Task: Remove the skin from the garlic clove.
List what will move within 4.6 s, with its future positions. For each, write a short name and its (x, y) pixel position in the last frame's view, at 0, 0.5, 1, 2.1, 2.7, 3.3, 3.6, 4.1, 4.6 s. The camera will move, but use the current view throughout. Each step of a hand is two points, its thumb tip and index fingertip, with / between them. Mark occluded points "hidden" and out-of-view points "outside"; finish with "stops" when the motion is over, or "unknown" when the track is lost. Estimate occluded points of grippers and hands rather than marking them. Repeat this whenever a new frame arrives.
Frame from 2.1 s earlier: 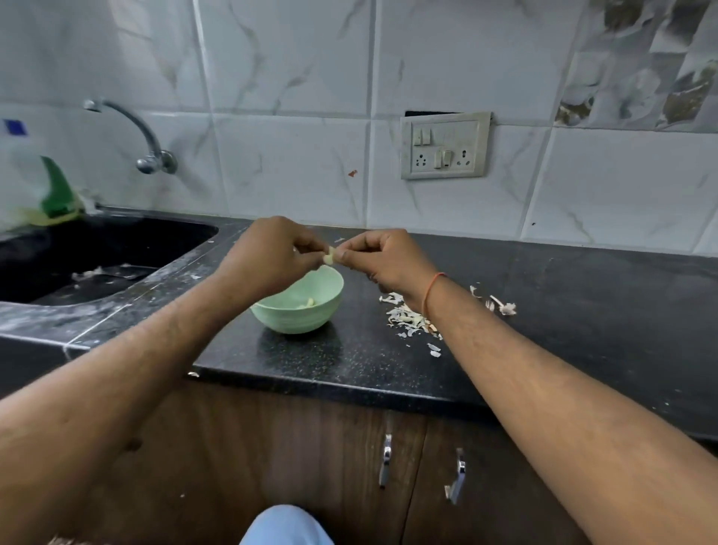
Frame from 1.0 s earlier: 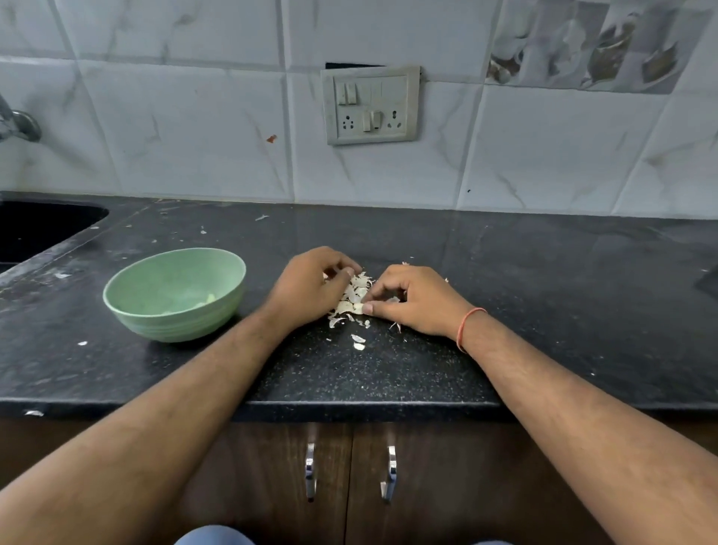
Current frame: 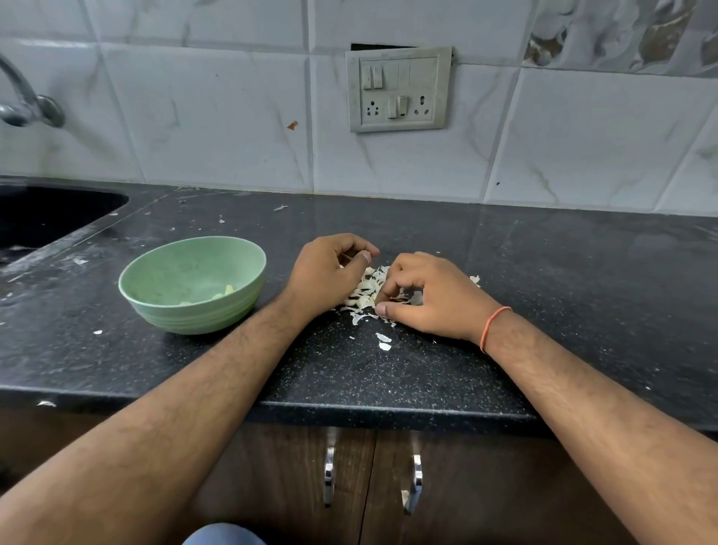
garlic clove: hidden (396, 262) (388, 259) (383, 254) (387, 264) (382, 270) (386, 255) stops
left hand: (366, 253)/(376, 254) (380, 274)/(388, 269) (391, 260)/(387, 262) (384, 256)/(382, 246) (381, 264)/(391, 248) (372, 257)/(385, 243) (387, 273)/(388, 241) (380, 253)/(383, 246) (384, 254)/(383, 248)
right hand: (376, 307)/(380, 305) (403, 258)/(398, 264) (395, 259)/(393, 259) (388, 254)/(385, 258) (395, 265)/(393, 271) (389, 270)/(388, 272) (392, 256)/(392, 258) (395, 255)/(392, 259) (399, 248)/(398, 254)

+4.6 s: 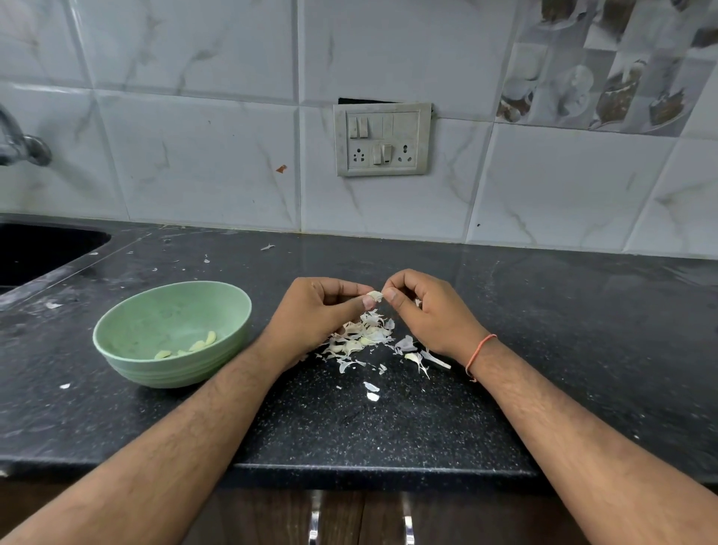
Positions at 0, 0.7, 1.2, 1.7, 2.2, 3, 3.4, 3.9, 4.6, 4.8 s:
left hand: (371, 299)/(371, 293) (363, 293)/(367, 286) (358, 284)/(363, 294) (355, 281)/(359, 291) (369, 294)/(375, 287) (366, 296)/(364, 303) (367, 294)/(365, 301) (361, 289)/(360, 303) (364, 299)/(367, 297) (361, 298)/(363, 302)
right hand: (387, 293)/(385, 298) (383, 293)/(382, 297) (384, 295)/(382, 298) (383, 303)/(394, 299) (385, 301)/(377, 291) (377, 299)/(376, 290) (375, 302)/(372, 291) (381, 295)/(379, 284) (379, 301)/(378, 287) (375, 305)/(375, 290)

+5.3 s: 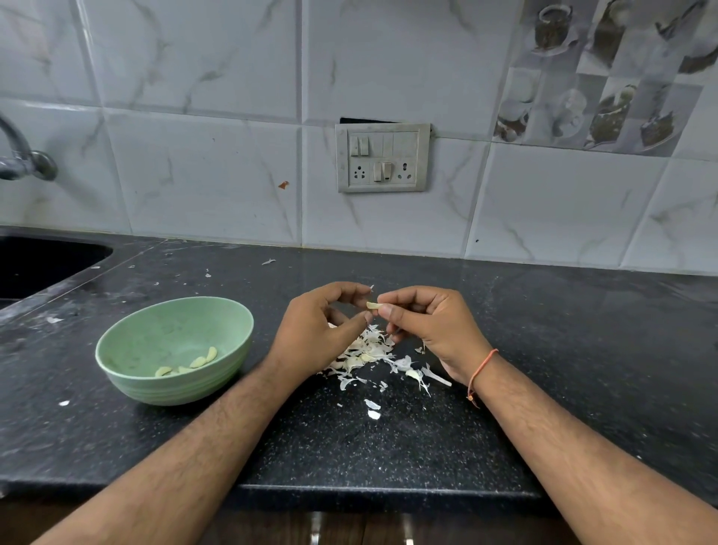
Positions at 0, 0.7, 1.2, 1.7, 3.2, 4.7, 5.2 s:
left hand: (369, 315)/(368, 297) (362, 307)/(368, 306) (364, 310)/(369, 309) (358, 307)/(364, 308) (368, 315)/(368, 305) (367, 310)/(369, 312) (366, 311)/(368, 312)
right hand: (384, 312)/(381, 302) (381, 314)/(384, 315) (383, 310)/(383, 316) (380, 306)/(384, 312) (385, 315)/(385, 318) (371, 320)/(368, 302) (375, 316)/(372, 303)

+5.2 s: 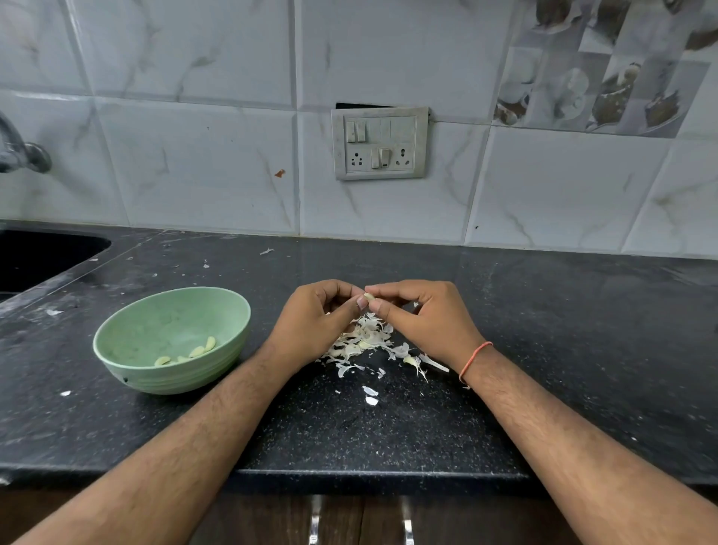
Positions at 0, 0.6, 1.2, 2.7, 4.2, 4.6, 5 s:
garlic clove: (368, 297) (372, 292) (372, 298) (391, 279) (211, 295) hidden hidden
left hand: (364, 299)/(365, 299) (364, 298)/(365, 301) (364, 303)/(363, 305) (353, 305)/(357, 307) (193, 294)/(198, 293) (232, 286)/(233, 300) (360, 354)/(360, 324)
right hand: (372, 303)/(369, 291) (377, 301)/(376, 291) (383, 296)/(378, 303) (397, 284)/(393, 290) (222, 297)/(221, 298) (318, 309)/(310, 306) (387, 357)/(385, 332)

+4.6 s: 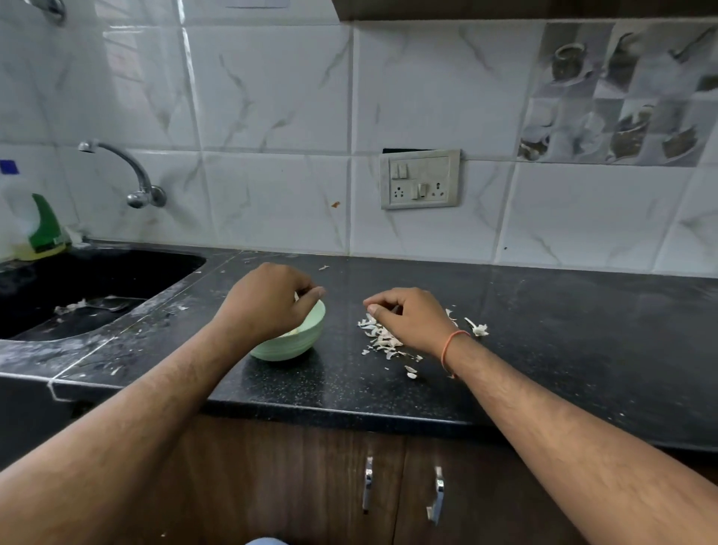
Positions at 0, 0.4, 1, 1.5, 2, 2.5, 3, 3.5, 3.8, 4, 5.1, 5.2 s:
garlic clove: hidden hidden hidden hidden hidden hidden (403, 317) (406, 309) (409, 309) (415, 312) (402, 301) (402, 299)
left hand: (317, 288)/(315, 298) (402, 342)/(402, 321) (399, 325)/(394, 333) (385, 318)/(391, 315) (401, 332)/(403, 331) (401, 336)/(399, 336) (401, 321)/(403, 316) (404, 314)/(403, 298) (410, 313)/(406, 300) (413, 314)/(411, 300) (404, 305)/(397, 287) (403, 304)/(395, 285)
right hand: (372, 307)/(366, 306) (423, 347)/(421, 329) (404, 330)/(406, 325) (412, 322)/(408, 313) (403, 335)/(409, 333) (405, 335)/(407, 332) (403, 324)/(407, 313) (408, 311)/(410, 302) (410, 311)/(413, 311) (418, 310)/(420, 317) (407, 299)/(405, 300) (409, 300)/(407, 299)

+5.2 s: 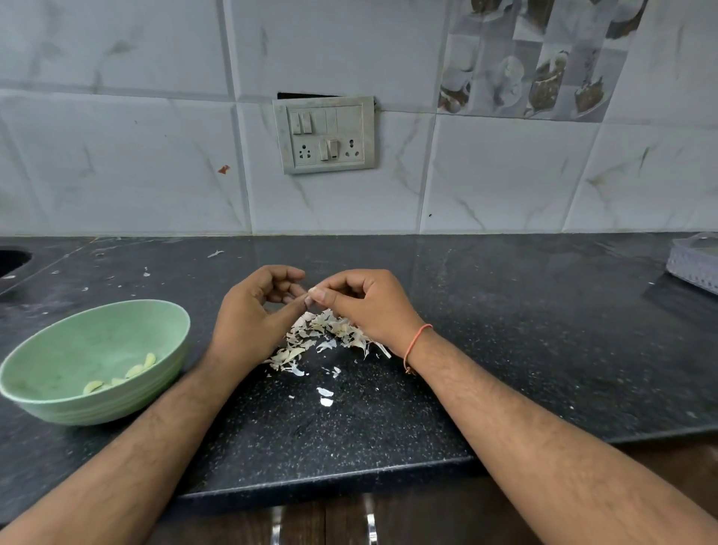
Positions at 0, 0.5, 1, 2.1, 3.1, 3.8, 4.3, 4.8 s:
garlic clove: (311, 293) (310, 293) (307, 285) (312, 288) (306, 291) (315, 276) (311, 285) (307, 292)
left hand: (312, 300)/(300, 276) (311, 298)/(303, 271) (304, 292)/(302, 265) (304, 292)/(303, 280) (302, 294)/(304, 271) (312, 297)/(315, 275) (306, 289)/(315, 291) (303, 294)/(307, 301)
right hand: (319, 294)/(317, 293) (316, 297)/(316, 296) (314, 290)/(312, 286) (312, 295)/(314, 285) (317, 292)/(312, 289) (322, 286)/(318, 274) (321, 286)/(313, 280) (318, 288)/(306, 285)

